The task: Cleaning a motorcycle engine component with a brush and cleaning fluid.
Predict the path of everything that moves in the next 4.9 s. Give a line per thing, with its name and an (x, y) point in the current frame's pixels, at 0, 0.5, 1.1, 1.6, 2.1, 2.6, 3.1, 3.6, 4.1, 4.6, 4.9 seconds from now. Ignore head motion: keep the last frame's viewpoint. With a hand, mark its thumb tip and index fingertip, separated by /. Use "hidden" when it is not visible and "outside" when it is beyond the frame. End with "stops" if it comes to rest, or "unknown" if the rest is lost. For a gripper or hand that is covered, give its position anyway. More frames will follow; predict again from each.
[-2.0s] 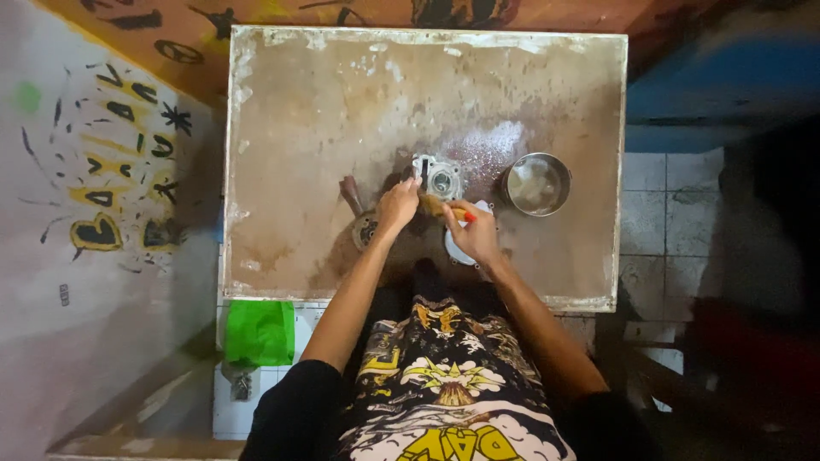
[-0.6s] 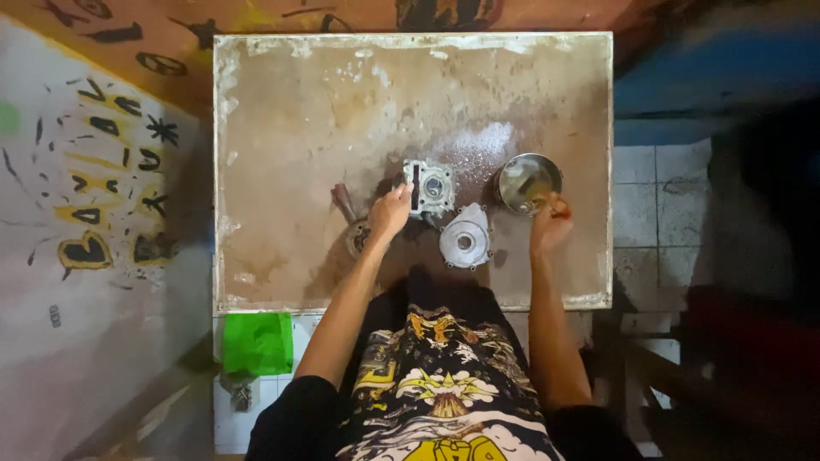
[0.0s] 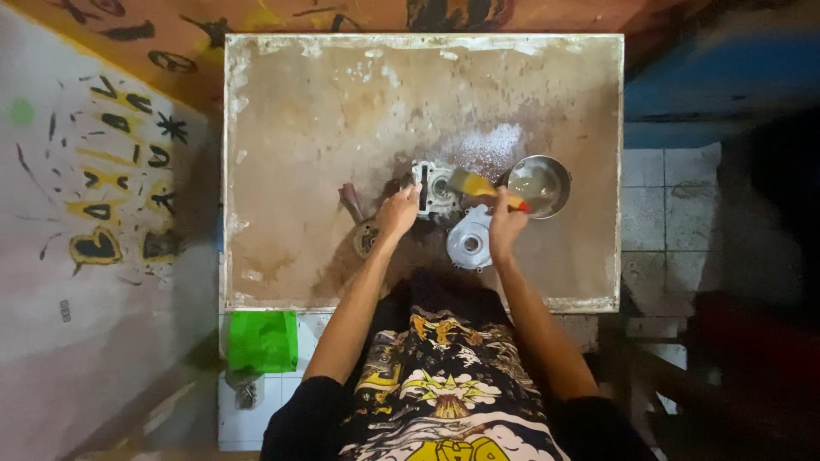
paintbrush with yellow handle and red tip: (488, 191) (496, 183) (455, 210) (462, 203) (496, 187) (465, 204) (473, 205) (466, 200) (445, 213) (462, 201) (451, 209)
right hand: (501, 189)/(495, 191) (497, 186)/(497, 179) (459, 213)/(458, 208) (473, 201)/(467, 201) (510, 186)/(503, 183) (473, 203)/(470, 208) (485, 196)/(480, 201) (470, 203)/(467, 203) (448, 222)/(448, 216) (466, 205)/(465, 209) (452, 213)/(454, 209)

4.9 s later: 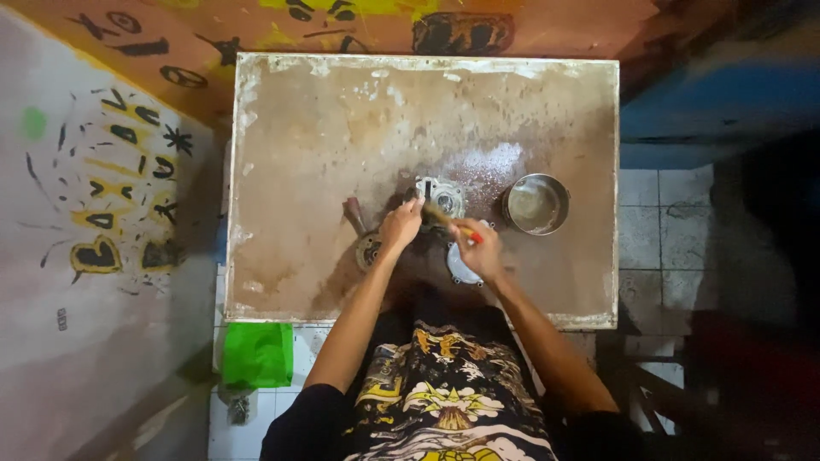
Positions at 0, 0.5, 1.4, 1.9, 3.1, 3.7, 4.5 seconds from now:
paintbrush with yellow handle and red tip: (451, 224) (455, 221) (469, 211) (485, 196) (474, 194) (432, 207) (440, 205)
right hand: (452, 228)/(454, 224) (461, 221)/(457, 220) (477, 211)/(474, 210) (483, 198)/(483, 193) (471, 195)/(472, 190) (437, 214)/(433, 206) (442, 207)/(439, 206)

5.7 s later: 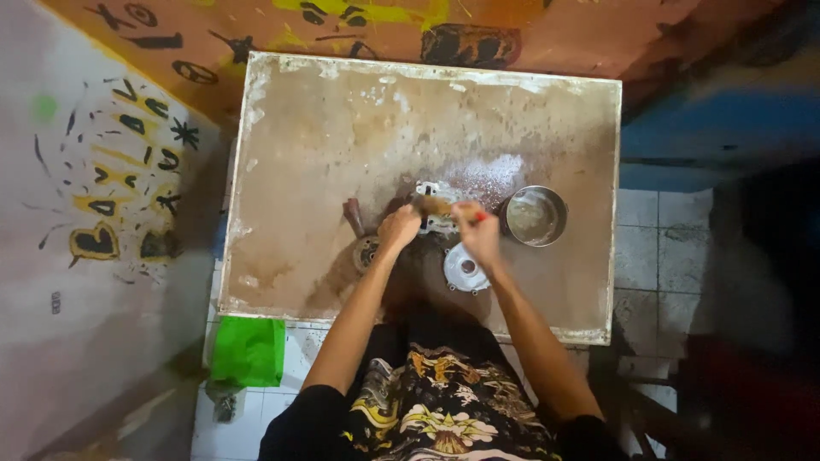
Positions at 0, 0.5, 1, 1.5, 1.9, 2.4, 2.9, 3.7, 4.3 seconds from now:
paintbrush with yellow handle and red tip: (448, 209) (475, 205) (474, 215) (442, 233) (446, 229) (438, 236) (436, 232) (455, 228) (449, 222)
right hand: (455, 211)/(453, 208) (477, 206)/(476, 204) (473, 215)/(476, 212) (443, 237)/(443, 231) (450, 235)/(448, 231) (438, 240)/(439, 236) (438, 237)/(439, 232) (456, 234)/(456, 229) (455, 220)/(455, 219)

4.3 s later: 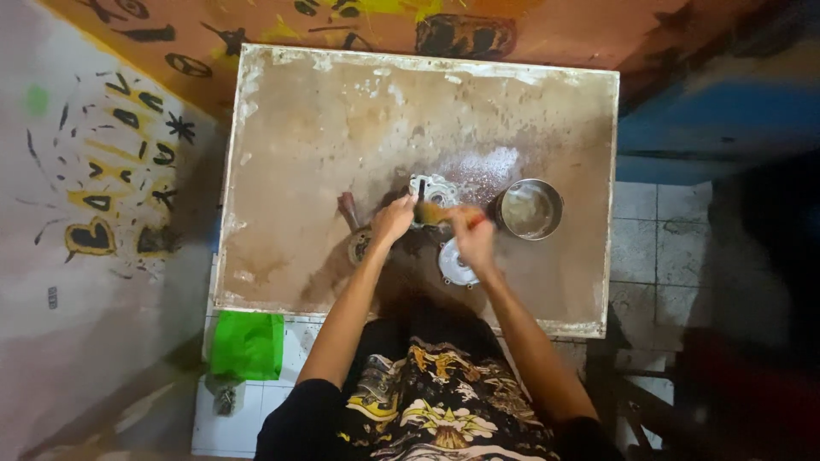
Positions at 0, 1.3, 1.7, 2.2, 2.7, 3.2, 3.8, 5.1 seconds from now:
paintbrush with yellow handle and red tip: (448, 215) (445, 231) (440, 226) (458, 199) (451, 179) (462, 185) (474, 202) (471, 203)
right hand: (455, 214)/(454, 212) (450, 236)/(447, 233) (444, 229)/(437, 224) (462, 199)/(459, 194) (451, 182)/(450, 174) (463, 193)/(463, 190) (473, 206)/(475, 200) (468, 201)/(466, 196)

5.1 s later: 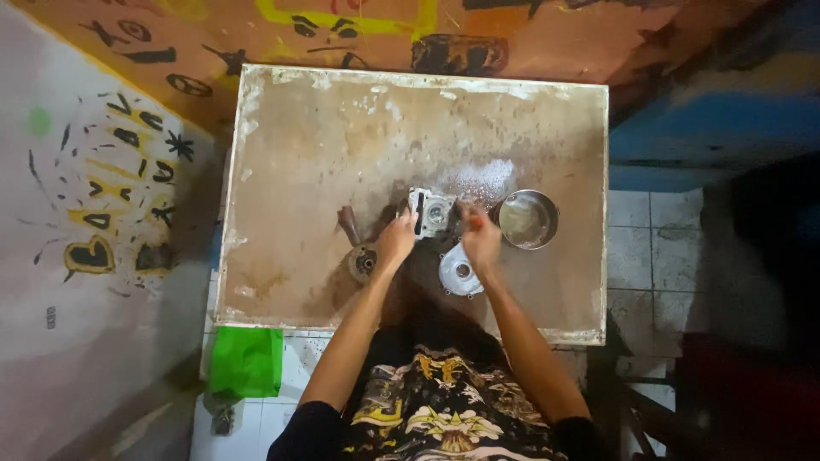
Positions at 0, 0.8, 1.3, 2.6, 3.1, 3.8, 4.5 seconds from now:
paintbrush with yellow handle and red tip: (468, 214) (465, 203) (480, 199) (473, 216) (478, 220) (439, 225) (465, 212)
left hand: (415, 214)/(412, 213) (408, 229)/(407, 230) (413, 229)/(411, 222) (416, 229)/(415, 218) (415, 231)/(414, 218) (409, 238)/(406, 232) (416, 226)/(412, 215)
right hand: (464, 213)/(462, 207) (465, 206)/(465, 202) (480, 197)/(479, 194) (480, 216)/(479, 214) (478, 218)/(479, 215) (444, 225)/(445, 223) (466, 217)/(464, 211)

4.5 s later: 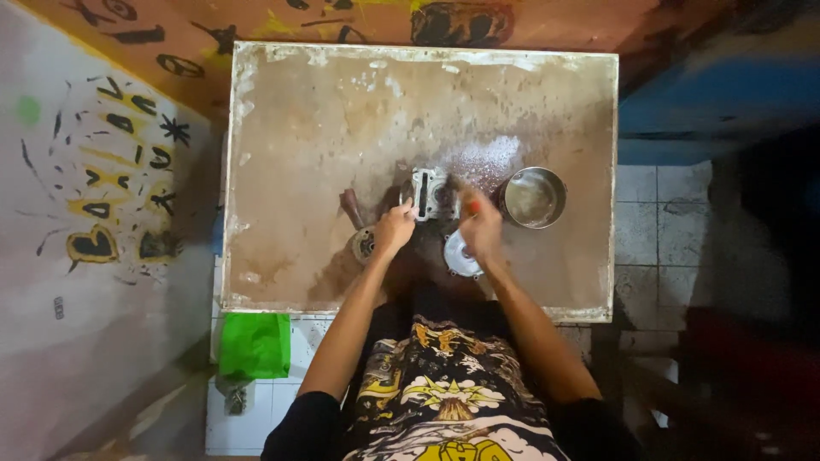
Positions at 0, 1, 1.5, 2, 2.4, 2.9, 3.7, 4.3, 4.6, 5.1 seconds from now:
paintbrush with yellow handle and red tip: (464, 193) (451, 214) (429, 221) (446, 228) (443, 225) (451, 191) (429, 205) (473, 186) (457, 202) (475, 184)
left hand: (415, 209)/(410, 199) (414, 212)/(412, 199) (408, 217)/(409, 206) (411, 213)/(412, 200) (412, 212)/(412, 200) (414, 213)/(412, 212) (414, 215)/(407, 216) (414, 213)/(411, 204) stops
right hand: (465, 199)/(463, 192) (452, 220)/(451, 213) (437, 221)/(435, 216) (450, 235)/(452, 236) (448, 229)/(448, 224) (458, 188)/(456, 187) (434, 205)/(430, 205) (471, 193)/(471, 185) (462, 198)/(459, 199) (473, 188)/(471, 184)

